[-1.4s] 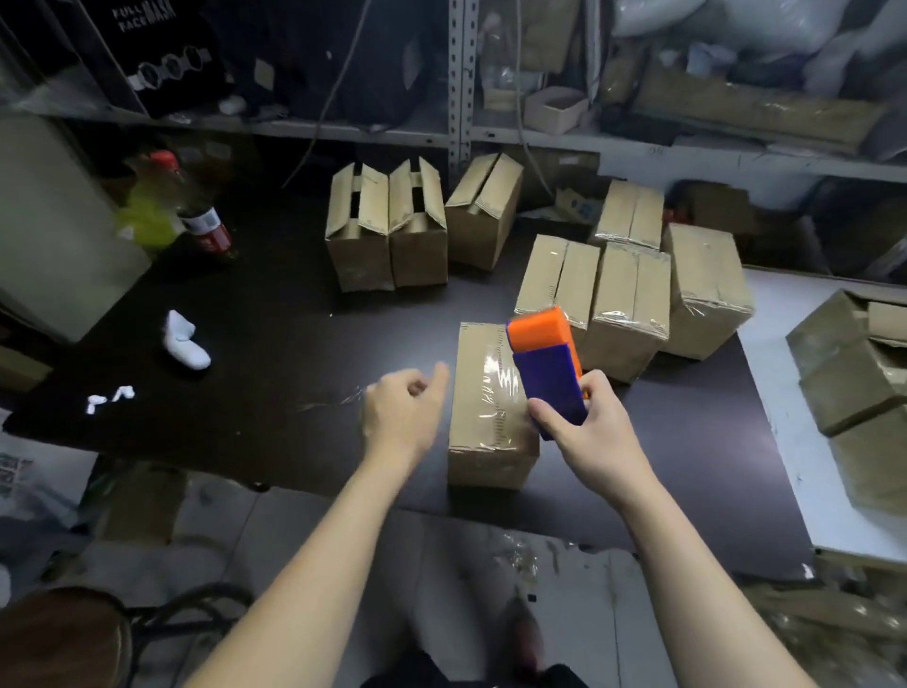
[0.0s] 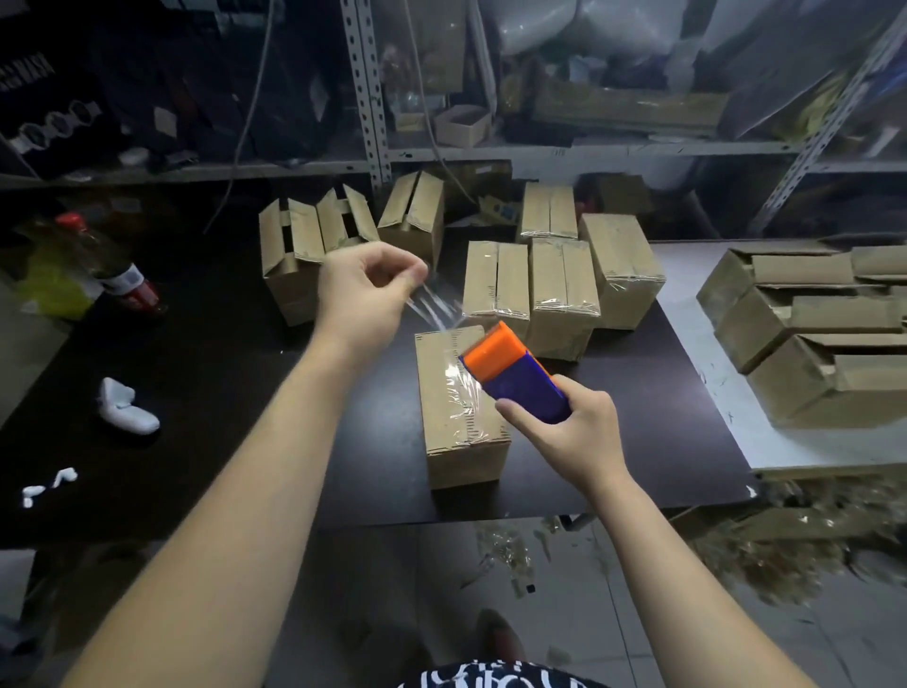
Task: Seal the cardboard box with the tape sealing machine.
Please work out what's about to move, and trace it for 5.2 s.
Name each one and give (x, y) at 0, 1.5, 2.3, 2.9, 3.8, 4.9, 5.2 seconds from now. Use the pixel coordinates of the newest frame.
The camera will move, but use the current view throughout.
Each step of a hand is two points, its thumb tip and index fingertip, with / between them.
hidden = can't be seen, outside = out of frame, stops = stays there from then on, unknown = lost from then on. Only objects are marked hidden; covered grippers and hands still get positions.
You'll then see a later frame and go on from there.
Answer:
orange and blue tape dispenser: (514, 373) (518, 391) (528, 390) (584, 375) (522, 412) stops
strip of clear tape: (441, 312) (445, 301) (445, 298) (563, 329) (470, 393) (466, 440) (467, 439)
left hand: (424, 272)/(428, 268) (426, 263)/(429, 262) (427, 252)/(429, 249) (540, 341)/(543, 340) (452, 356)/(455, 357) (421, 435)/(425, 435) (427, 430)/(427, 431)
right hand: (501, 403)/(534, 413) (507, 415)/(535, 405) (512, 408)/(531, 424) (566, 372)/(580, 409) (507, 422)/(500, 431) (506, 414)/(515, 444) (509, 414)/(515, 439)

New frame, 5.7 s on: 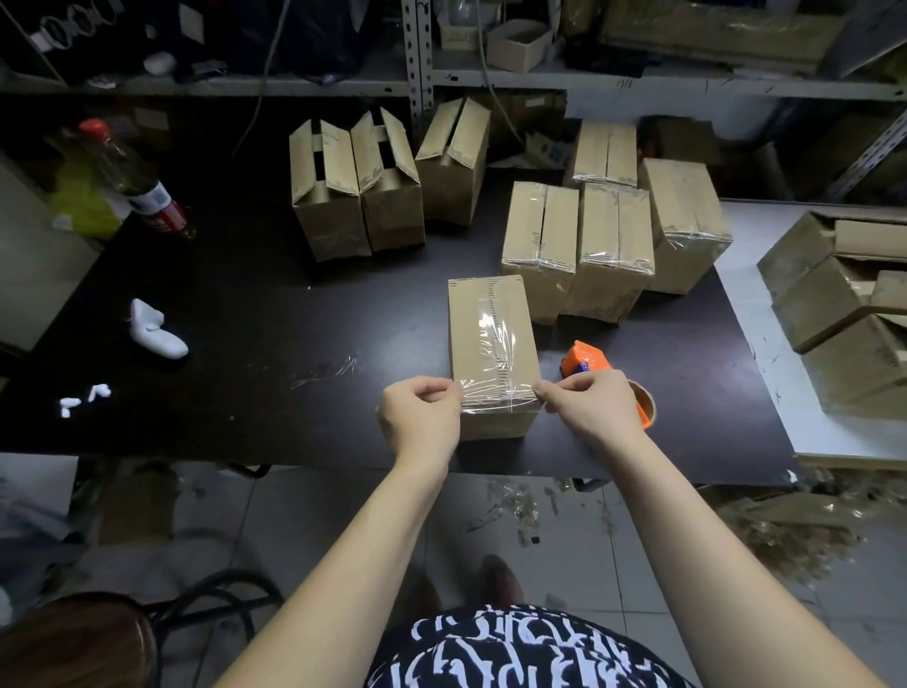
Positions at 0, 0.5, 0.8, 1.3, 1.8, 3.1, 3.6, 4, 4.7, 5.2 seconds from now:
small cardboard box: (493, 355) (493, 355) (493, 355) (489, 366) (488, 367) (492, 355) (492, 352) (479, 341) (470, 335) (498, 338)
strip of clear tape: (497, 393) (498, 397) (494, 392) (498, 393) (501, 394) (504, 397) (507, 391) (521, 371) hidden hidden
left hand: (456, 387)/(457, 389) (448, 387)/(450, 396) (454, 385)/(425, 389) (448, 387)/(458, 413) (452, 410)/(463, 402) (489, 401)/(453, 415) (467, 403)/(480, 377) (480, 390)/(488, 374) (413, 315)/(380, 292) (453, 341)/(427, 316)
right hand: (538, 378)/(542, 399) (530, 390)/(532, 386) (529, 381)/(540, 374) (549, 376)/(544, 381) (541, 408)/(536, 388) (520, 401)/(534, 398) (533, 403)/(533, 386) (549, 363)/(552, 353) (533, 362)/(543, 337) (585, 404)/(604, 404)

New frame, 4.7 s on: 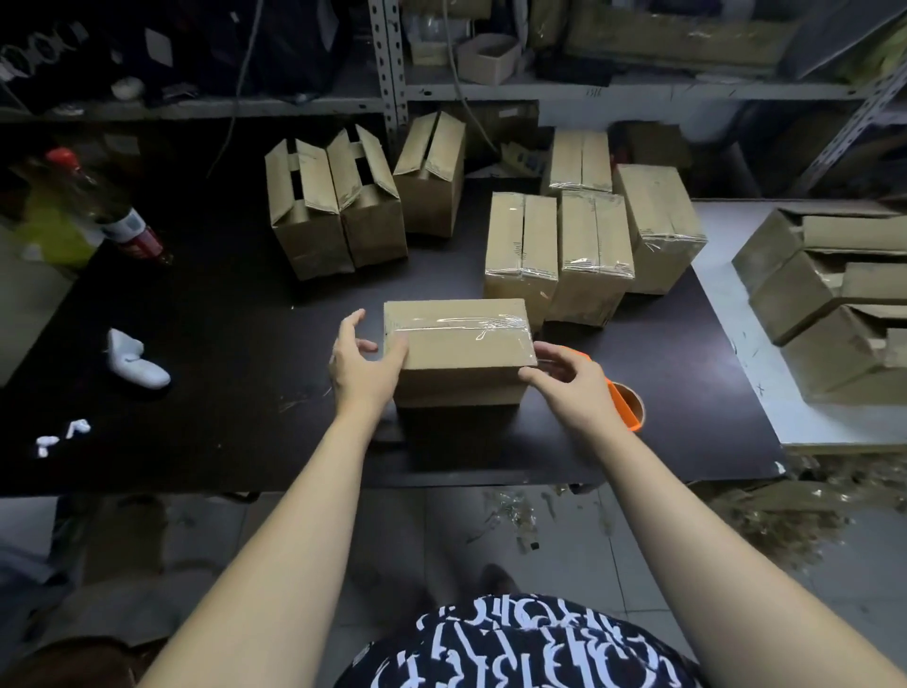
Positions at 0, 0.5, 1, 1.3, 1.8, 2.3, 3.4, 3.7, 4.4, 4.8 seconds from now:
orange and blue tape dispenser: (621, 403) (588, 380) (602, 365) (567, 349) (555, 364) (551, 366) (579, 361) (590, 385) (607, 398) (607, 398)
small cardboard box: (458, 350) (482, 352) (488, 345) (483, 356) stops
strip of clear tape: hidden hidden hidden hidden hidden hidden (554, 303) (538, 326) (479, 331) (471, 364)
left hand: (399, 331)/(364, 309) (441, 354)/(413, 331) (487, 355)/(434, 367) (500, 304)/(470, 290) (510, 306)/(515, 297) (519, 304)/(514, 305) (531, 299)/(525, 294) (523, 288)/(514, 283) (458, 298)/(453, 302) (429, 346)/(430, 355)
right hand: (522, 371)/(530, 346) (575, 408)/(593, 407) (586, 388)/(609, 387) (539, 368)/(569, 363) (528, 387)/(559, 363) (527, 392)/(558, 370) (569, 366)/(577, 404) (580, 406)/(602, 412) (500, 363)/(492, 365) (514, 371)/(516, 381)

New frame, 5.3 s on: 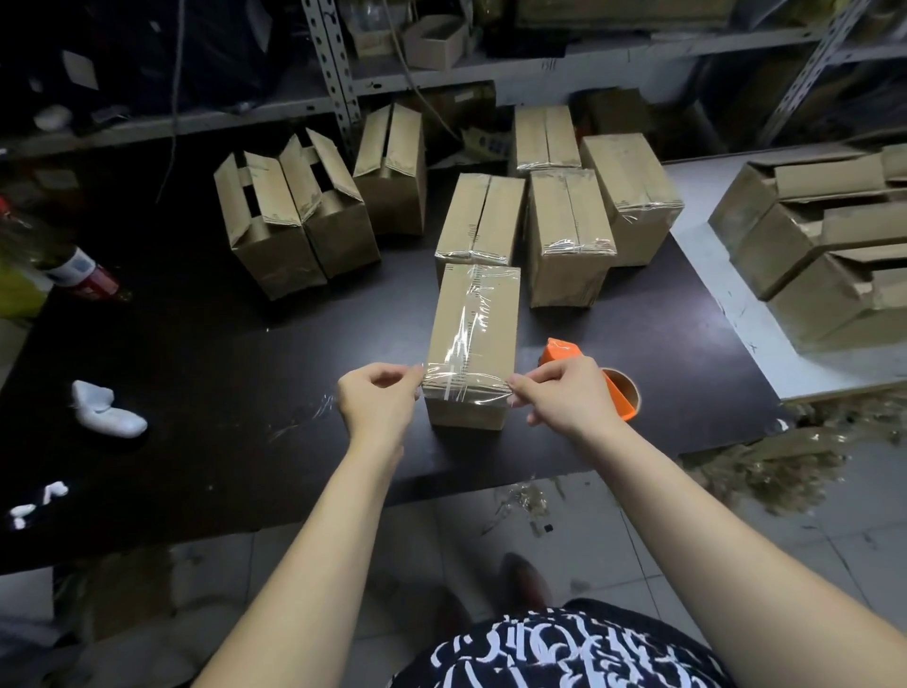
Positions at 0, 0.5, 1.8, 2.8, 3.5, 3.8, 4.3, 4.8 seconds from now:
small cardboard box: (473, 343) (473, 343) (452, 355) (463, 354) (459, 351) (445, 346) (406, 298) (443, 247)
strip of clear tape: (466, 384) (467, 385) (478, 393) (473, 401) (475, 396) (464, 391) hidden hidden
left hand: (420, 369)/(421, 375) (418, 380)/(417, 400) (433, 420)/(441, 402) (430, 418)/(436, 419) (458, 407)/(431, 423) (437, 409)/(421, 412) (397, 344)/(382, 328) (422, 286)/(399, 265)
right hand: (518, 372)/(516, 395) (517, 376)/(536, 385) (515, 390)/(512, 384) (519, 401)/(514, 399) (505, 401)/(513, 392) (496, 394)/(498, 365) (445, 335)/(438, 301) (459, 230)/(462, 217)

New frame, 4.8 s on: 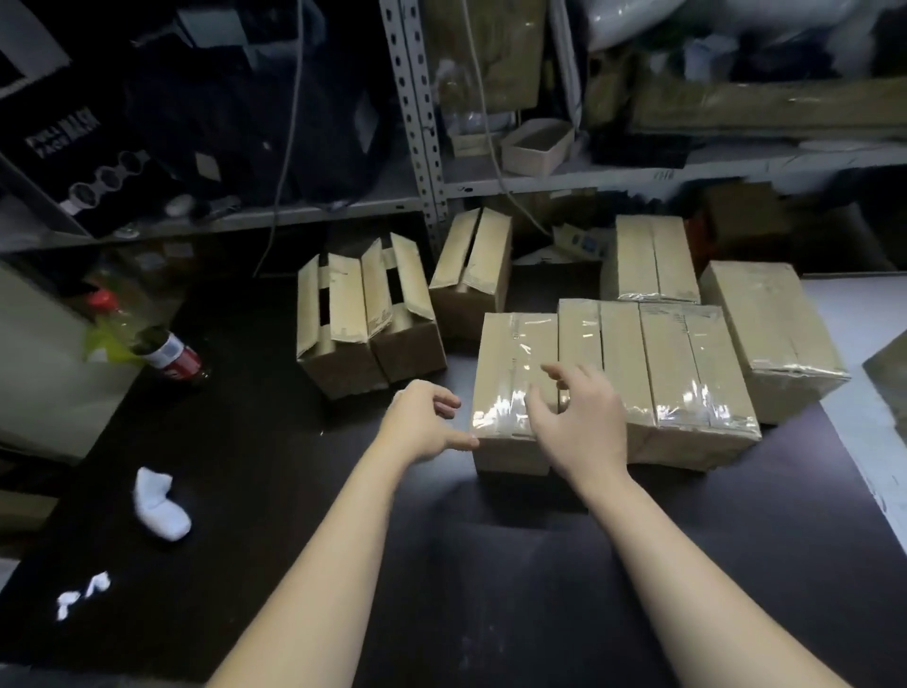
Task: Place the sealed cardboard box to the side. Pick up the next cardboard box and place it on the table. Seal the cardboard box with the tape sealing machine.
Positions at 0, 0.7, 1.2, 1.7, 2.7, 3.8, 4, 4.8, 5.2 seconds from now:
orange and blue tape dispenser: (692, 617) (692, 617) (692, 617) (692, 617) (692, 617) (669, 576) (683, 551) (583, 611) (568, 602)
small cardboard box: (472, 267) (473, 269) (497, 221) (531, 227) (458, 632) (520, 641) (523, 652) outside outside
left hand: (482, 441)/(461, 404) (457, 247)/(443, 246) (484, 219)/(475, 203) (509, 258)/(490, 217) (428, 587)/(377, 501) (471, 592)/(445, 540) (478, 601)/(448, 549) (517, 592)/(540, 605) (507, 592)/(516, 586)
right hand: (533, 388)/(538, 369) (481, 270)/(509, 270) (495, 250)/(503, 244) (531, 297)/(580, 249) outside/(561, 580) (660, 629)/(693, 613) (675, 607)/(708, 595) outside/(614, 662) outside/(599, 640)

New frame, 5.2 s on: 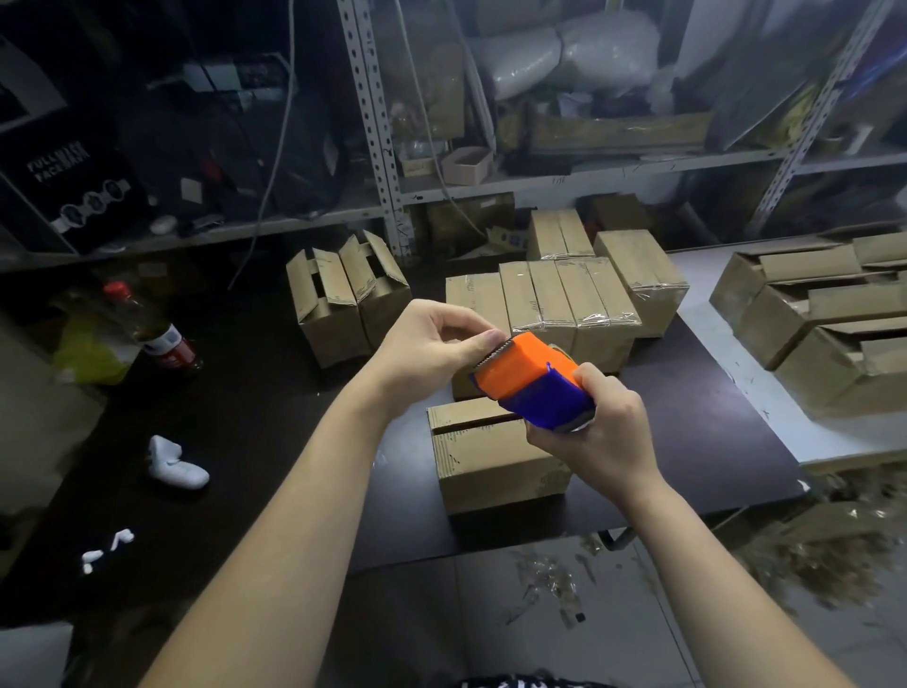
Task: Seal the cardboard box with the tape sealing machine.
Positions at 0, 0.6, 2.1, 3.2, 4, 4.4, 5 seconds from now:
orange and blue tape dispenser: (534, 382) (538, 382) (504, 396) (509, 391) (596, 397) (600, 408) (663, 437)
small cardboard box: (497, 454) (497, 454) (497, 454) (518, 440) (537, 429) (547, 426) (557, 428)
left hand: (500, 332)/(504, 335) (454, 312)/(459, 319) (445, 441)/(419, 422) (445, 404)/(446, 413) (458, 394)/(448, 391) (485, 395)/(456, 393) (488, 394)/(458, 391)
right hand: (522, 429)/(554, 387) (532, 427)/(560, 399) (493, 400)/(508, 372) (512, 388)/(511, 362) (595, 393)/(591, 386) (603, 413)/(596, 398) (664, 446)/(661, 429)

